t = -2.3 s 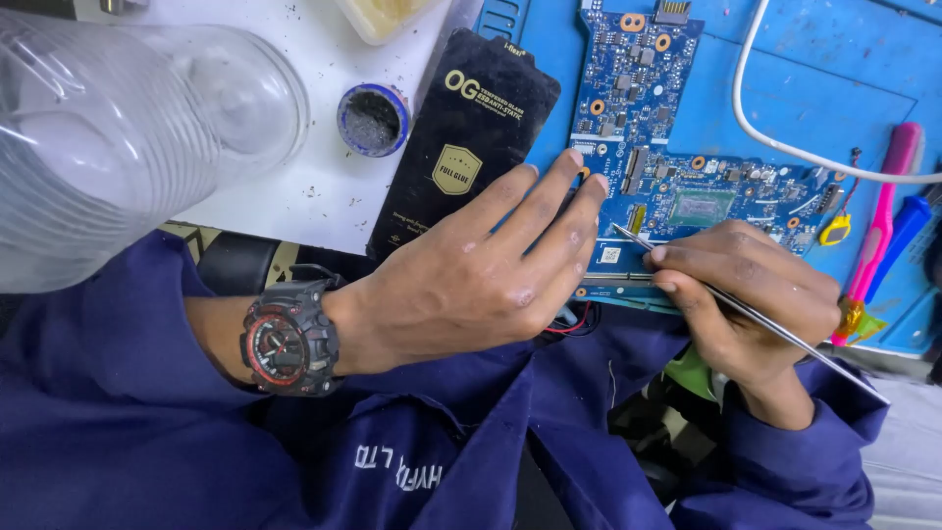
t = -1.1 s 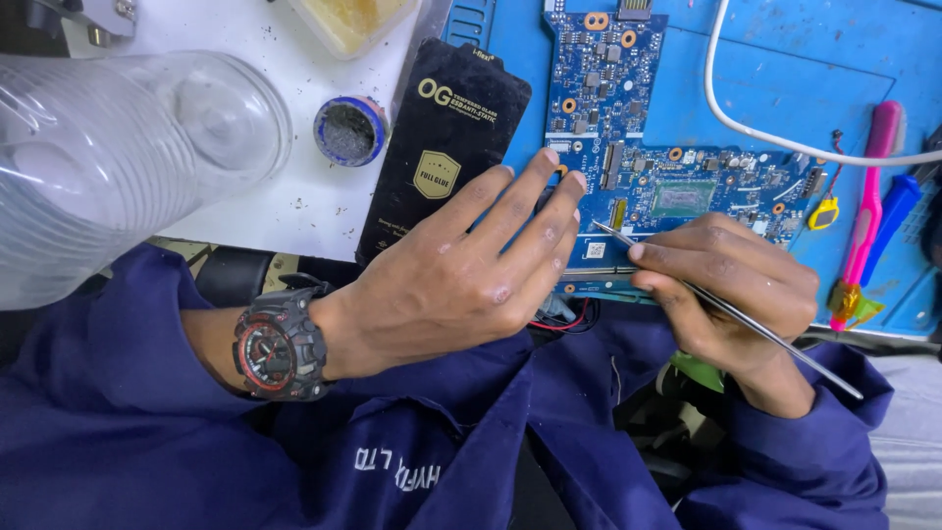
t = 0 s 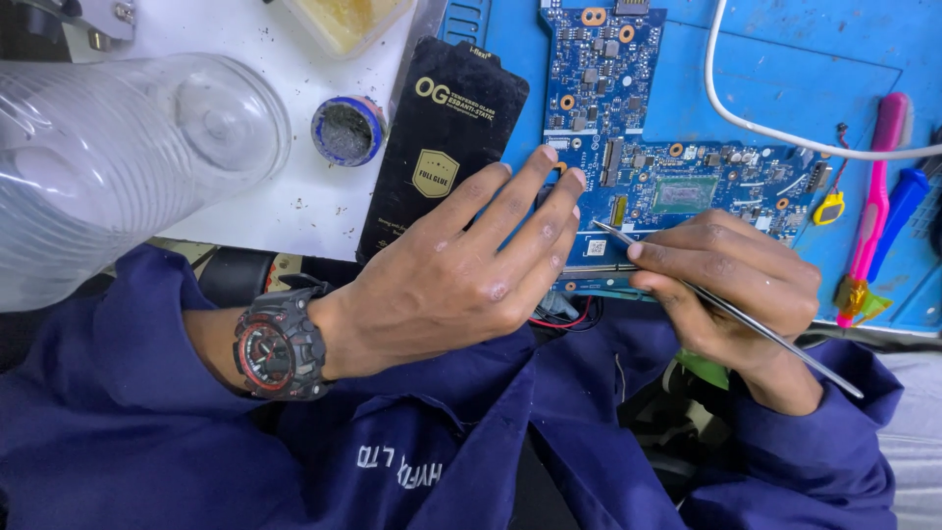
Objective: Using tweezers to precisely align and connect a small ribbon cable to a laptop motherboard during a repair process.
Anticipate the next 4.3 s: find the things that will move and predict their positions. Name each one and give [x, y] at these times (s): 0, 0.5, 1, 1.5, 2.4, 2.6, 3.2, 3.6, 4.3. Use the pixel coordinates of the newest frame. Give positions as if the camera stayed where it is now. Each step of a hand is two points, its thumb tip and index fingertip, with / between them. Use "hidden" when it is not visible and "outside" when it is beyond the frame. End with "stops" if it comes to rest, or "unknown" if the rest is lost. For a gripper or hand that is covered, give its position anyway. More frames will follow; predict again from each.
metal tweezers: [729, 308] [727, 308] [723, 304] [698, 303] [733, 257] [725, 249] stops
left hand: [563, 238]/[563, 206] [562, 238]/[564, 207] [564, 240]/[561, 203] [553, 230]/[554, 196] [535, 239]/[537, 193] [542, 243]/[538, 188] stops
right hand: [630, 275]/[634, 260] [631, 276]/[634, 259] [633, 273]/[636, 250] [611, 281]/[615, 251] [625, 245]/[641, 223] [621, 233]/[634, 221] stops

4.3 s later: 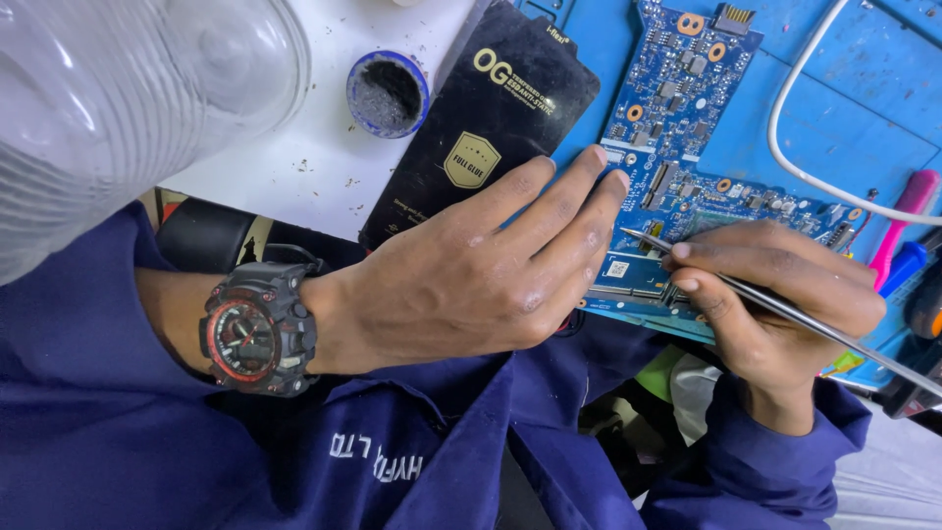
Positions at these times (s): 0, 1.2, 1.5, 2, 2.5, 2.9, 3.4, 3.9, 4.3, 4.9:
metal tweezers: [782, 308] [783, 309] [782, 315] [782, 310] [780, 308] [782, 317] [780, 311] [775, 344] [778, 424] [786, 405]
left hand: [603, 265]/[608, 204] [602, 268]/[609, 204] [606, 268]/[613, 201] [603, 269]/[611, 204] [606, 261]/[615, 197] [607, 265]/[611, 202] [607, 264]/[615, 202] [611, 257]/[614, 196] [647, 254]/[674, 221] [671, 353]/[662, 291]
right hand: [670, 270]/[681, 260] [672, 273]/[682, 263] [673, 273]/[682, 266] [674, 269]/[684, 259] [669, 275]/[683, 263] [675, 268]/[682, 267] [676, 270]/[683, 264] [707, 313]/[707, 294] [678, 367]/[707, 348] [716, 365]/[728, 336]

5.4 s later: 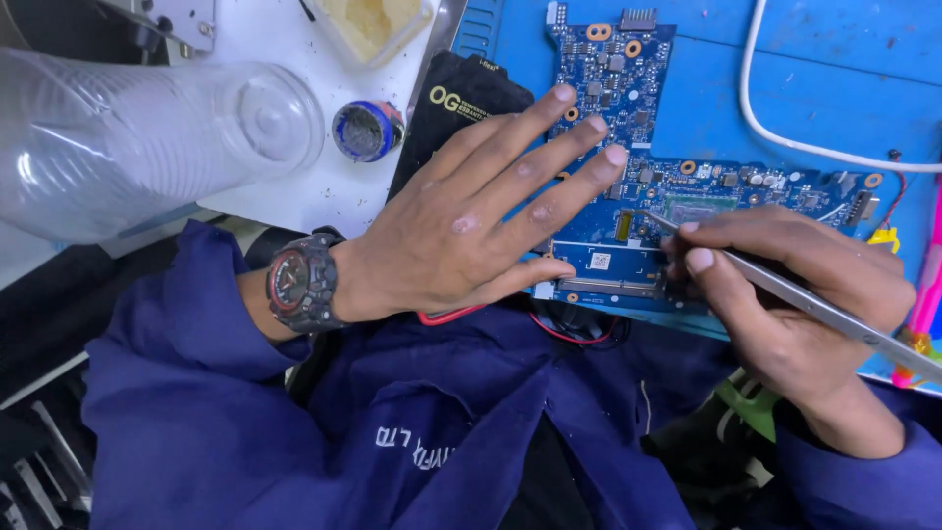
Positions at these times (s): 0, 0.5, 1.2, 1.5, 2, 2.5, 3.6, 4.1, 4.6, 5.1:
metal tweezers: [802, 299] [771, 294] [759, 295] [758, 298] [765, 300] [759, 255] [722, 264] [722, 264] [706, 285] [709, 289]
left hand: [584, 268]/[611, 164] [588, 269]/[604, 164] [580, 270]/[599, 162] [575, 272]/[600, 166] [568, 273]/[599, 167] [562, 267]/[594, 169] [550, 211]/[579, 161] [543, 210]/[579, 158] [539, 216]/[562, 165] [553, 223]/[561, 166]
right hand: [689, 241]/[690, 232] [667, 245]/[668, 235] [665, 246]/[662, 244] [661, 250]/[657, 246] [662, 245]/[661, 239] [651, 260]/[679, 218] [651, 260]/[659, 236] [653, 259]/[664, 232] [636, 278]/[655, 246] [635, 267]/[652, 259]

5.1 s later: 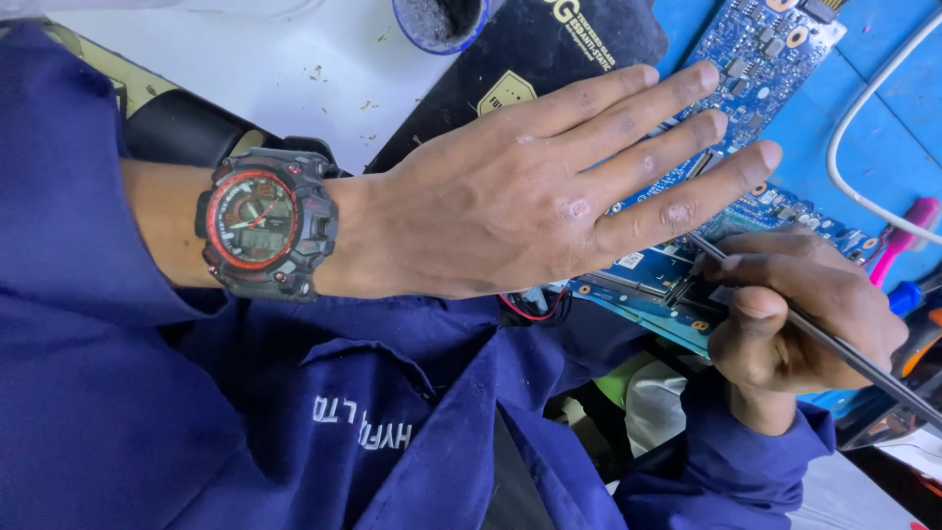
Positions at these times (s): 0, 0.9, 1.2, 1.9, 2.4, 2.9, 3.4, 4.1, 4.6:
metal tweezers: [821, 336] [818, 336] [820, 336] [822, 336] [817, 341] [801, 362] [791, 391] [788, 390] [790, 382]
left hand: [668, 218]/[759, 163] [672, 220]/[763, 159] [675, 223]/[764, 161] [677, 222]/[767, 165] [674, 211]/[764, 161] [673, 202]/[774, 163] [691, 201]/[792, 178] [690, 186]/[800, 163] [691, 197]/[794, 168]
right hand: [757, 295]/[726, 276] [753, 293]/[726, 273] [755, 293]/[735, 274] [753, 296]/[736, 271] [745, 293]/[720, 277] [728, 282]/[735, 262] [721, 285]/[728, 268] stops

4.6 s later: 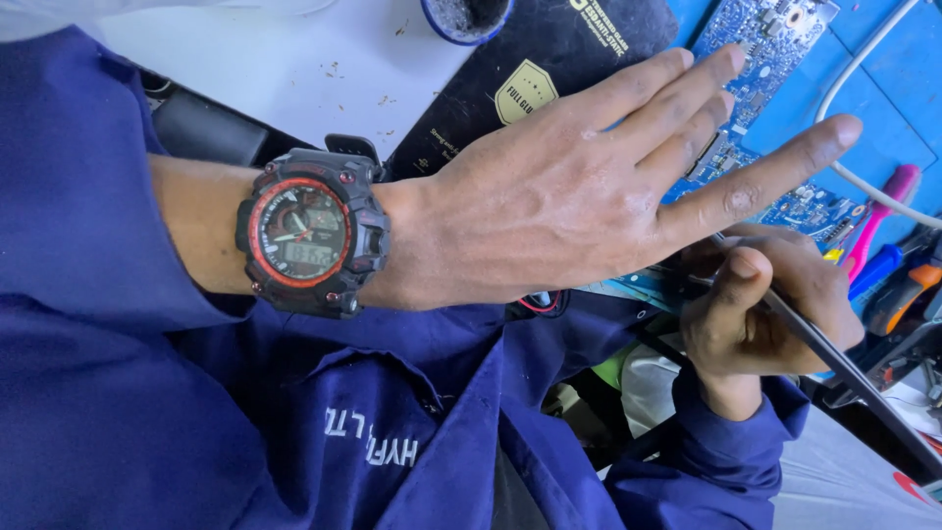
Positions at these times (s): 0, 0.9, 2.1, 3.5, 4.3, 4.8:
metal tweezers: [821, 349] [786, 369] [767, 373] [763, 370] [770, 368] [762, 369]
left hand: [714, 182]/[829, 149] [739, 193]/[859, 160] [746, 195]/[851, 163] [754, 192]/[853, 164] [757, 198]/[847, 160] [752, 200]/[848, 161]
right hand: [749, 261]/[734, 243] [727, 300]/[709, 273] [721, 294]/[719, 272] [720, 297]/[710, 274] [731, 290]/[719, 273] [720, 294]/[713, 273]

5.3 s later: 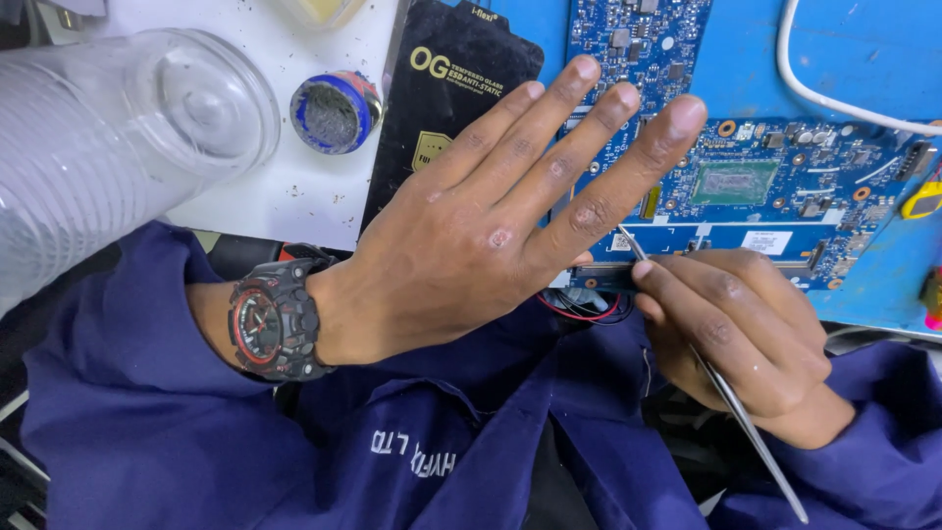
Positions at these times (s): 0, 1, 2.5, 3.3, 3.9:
metal tweezers: [714, 374] [736, 367] [729, 370] [736, 369] [740, 368]

